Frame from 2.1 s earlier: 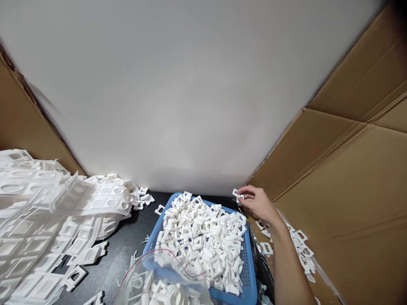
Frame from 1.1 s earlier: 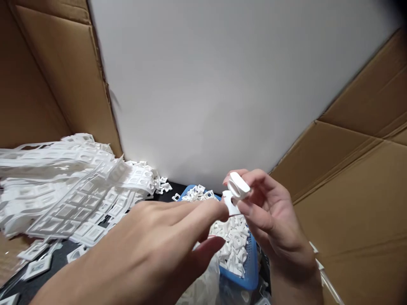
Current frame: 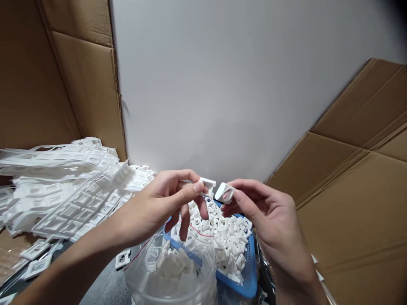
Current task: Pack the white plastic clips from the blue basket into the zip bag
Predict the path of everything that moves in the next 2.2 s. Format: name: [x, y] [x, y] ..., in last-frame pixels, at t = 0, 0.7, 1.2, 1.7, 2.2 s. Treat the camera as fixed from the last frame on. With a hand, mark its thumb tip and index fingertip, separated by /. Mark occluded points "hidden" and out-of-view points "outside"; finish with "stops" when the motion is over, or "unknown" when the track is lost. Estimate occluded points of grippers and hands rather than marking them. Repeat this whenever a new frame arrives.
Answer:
white plastic clip: [225, 193] [215, 186] [209, 188] [185, 233] outside
white plastic clip: [207, 186] [204, 188] [206, 193] [181, 241] outside
left hand: [211, 188]/[208, 198] [210, 184]/[208, 199] [215, 191]/[207, 202] [194, 242]/[182, 246] outside
right hand: [232, 193]/[225, 187] [228, 201]/[220, 196] [216, 209]/[209, 204] outside outside

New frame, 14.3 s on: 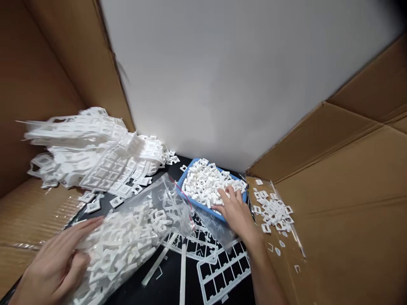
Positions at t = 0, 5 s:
right hand: [214, 204]/[216, 193] [195, 179]/[195, 180]

